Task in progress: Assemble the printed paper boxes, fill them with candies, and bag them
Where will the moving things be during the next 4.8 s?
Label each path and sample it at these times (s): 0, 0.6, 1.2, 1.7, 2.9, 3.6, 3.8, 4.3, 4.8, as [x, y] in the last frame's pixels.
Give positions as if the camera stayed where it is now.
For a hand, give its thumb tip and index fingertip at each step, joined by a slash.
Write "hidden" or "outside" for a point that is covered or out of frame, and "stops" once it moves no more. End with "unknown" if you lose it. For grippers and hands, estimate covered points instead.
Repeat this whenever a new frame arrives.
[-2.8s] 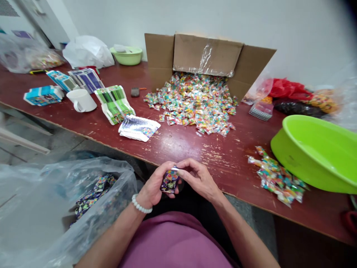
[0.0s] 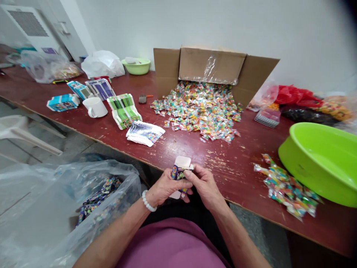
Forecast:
purple printed paper box: [181, 175] [185, 172] [184, 179] [184, 184] [177, 156] [166, 173] [168, 179] [179, 182] [177, 182]
wrapped candy: hidden hidden hidden hidden hidden [197, 153] [198, 157] [184, 171] hidden
left hand: [195, 184]/[193, 182] [187, 173]/[183, 158] [187, 172]/[185, 165] [183, 164]/[193, 169] [180, 149]/[176, 149] [168, 172]/[165, 163] [169, 181]/[165, 178] [184, 187]/[179, 181] [178, 167]/[185, 174]
right hand: [185, 172]/[181, 166] [191, 166]/[192, 161] [192, 167]/[191, 168] [188, 169]/[188, 170] [199, 144]/[201, 137] [195, 158]/[193, 148] [196, 154]/[197, 152] [185, 169]/[186, 170] [187, 170]/[184, 167]

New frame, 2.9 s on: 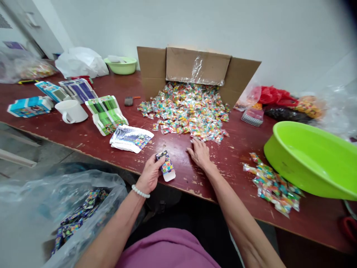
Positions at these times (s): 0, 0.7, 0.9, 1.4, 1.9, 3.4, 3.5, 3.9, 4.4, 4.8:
purple printed paper box: [166, 165] [155, 183] [157, 189] [169, 193] [166, 194] [112, 190] [100, 202] [37, 260] stops
purple printed paper box: hidden hidden hidden hidden hidden hidden hidden hidden [154, 149] [168, 197]
wrapped candy: hidden [187, 158] [189, 162] [174, 180] hidden hidden hidden hidden hidden hidden
left hand: [169, 156]/[165, 156] [157, 182]/[154, 171] [158, 191]/[154, 188] [174, 199]/[169, 191] [166, 177]/[176, 183] [122, 176]/[131, 172] unknown
right hand: [189, 148]/[191, 140] [185, 163]/[184, 152] [187, 159]/[188, 156] [175, 178]/[176, 178] [176, 180]/[174, 175] [178, 172]/[179, 165] [186, 166]/[186, 162] [189, 167]/[187, 167] [185, 165]/[186, 161] [175, 178]/[172, 172]

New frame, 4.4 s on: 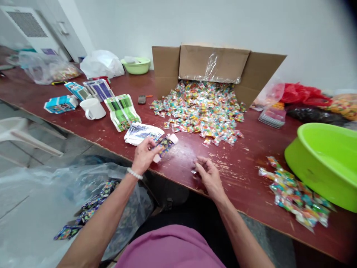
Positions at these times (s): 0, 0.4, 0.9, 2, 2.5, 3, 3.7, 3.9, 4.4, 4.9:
purple printed paper box: [165, 146] [179, 193] [178, 184] [181, 195] [181, 194] [179, 195] [174, 169] [176, 167] [183, 179] [183, 184]
wrapped candy: hidden hidden hidden hidden hidden hidden hidden [201, 157] [194, 171] hidden
left hand: [163, 148]/[155, 148] [184, 198]/[193, 196] [190, 189]/[189, 185] [186, 183]/[180, 170] [180, 171]/[193, 178] [180, 171]/[190, 173] [173, 165]/[166, 156] [177, 169]/[174, 160] [183, 182]/[178, 173] [187, 192]/[192, 176]
right hand: [196, 164]/[196, 160] [185, 175]/[182, 169] [185, 179]/[184, 181] [188, 180]/[188, 179] [187, 181]/[189, 182] [188, 185]/[183, 185] [205, 151]/[204, 150] [207, 154]/[203, 155] [197, 166]/[196, 169] [188, 176]/[187, 180]

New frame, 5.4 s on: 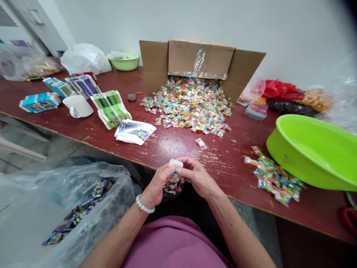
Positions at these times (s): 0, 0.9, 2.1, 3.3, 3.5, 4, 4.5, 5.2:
purple printed paper box: hidden hidden hidden [172, 169] [171, 175] [173, 185] [174, 171] [176, 183]
left hand: [177, 166]/[183, 168] [172, 161]/[179, 167] [96, 168]/[94, 169] [169, 165]/[163, 162] [171, 190]/[185, 184] [178, 190]/[183, 191] [183, 177]/[182, 174] [176, 174]/[178, 172]
right hand: [176, 169]/[177, 164] [175, 173]/[175, 172] [188, 160]/[188, 158] [183, 159]/[184, 153] [181, 162]/[179, 157] [180, 172]/[179, 154] [182, 167]/[180, 170] [183, 168]/[184, 170]

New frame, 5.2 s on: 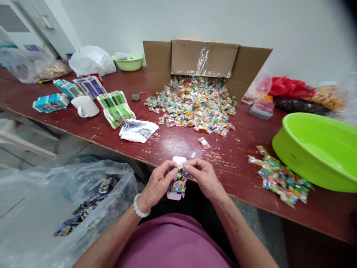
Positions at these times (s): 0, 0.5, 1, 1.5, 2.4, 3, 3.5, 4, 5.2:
purple printed paper box: [178, 181] [171, 184] [174, 182] [171, 175] [169, 166] [168, 172] [168, 175] [167, 180] hidden
left hand: [179, 172]/[180, 170] [171, 164]/[182, 171] [171, 163]/[185, 174] [177, 165]/[178, 162] [170, 166]/[167, 160] [169, 158]/[177, 162] [171, 161]/[177, 161] [169, 157]/[176, 167] [114, 167]/[112, 161]
right hand: [185, 166]/[186, 168] [180, 171]/[178, 172] [179, 167]/[180, 170] [197, 148]/[194, 147] [182, 162]/[181, 163] [183, 158]/[182, 152] [177, 166]/[176, 159] [174, 172]/[172, 171] [187, 159]/[186, 157]

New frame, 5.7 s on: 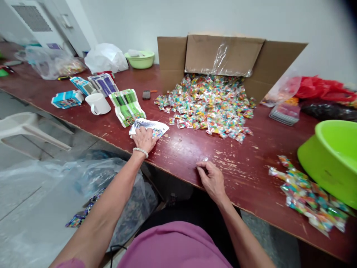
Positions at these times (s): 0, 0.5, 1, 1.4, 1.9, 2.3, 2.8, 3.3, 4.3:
purple printed paper box: hidden [160, 132] [183, 195] [186, 185] [191, 178] [193, 188] [187, 190] [185, 191] [178, 170]
left hand: [158, 137]/[151, 132] [162, 136]/[156, 133] [191, 210]/[197, 206] [202, 199]/[194, 197] [193, 183]/[183, 163] [195, 184]/[190, 175] [192, 182]/[190, 170] [183, 167]/[197, 174] [183, 164]/[176, 154]
right hand: [201, 168]/[197, 167] [200, 167]/[197, 165] [189, 176]/[186, 171] [191, 184]/[188, 171] [200, 171]/[203, 162] [201, 171]/[199, 175] [198, 177]/[195, 177] [193, 178]/[192, 178] [212, 135]/[207, 128]

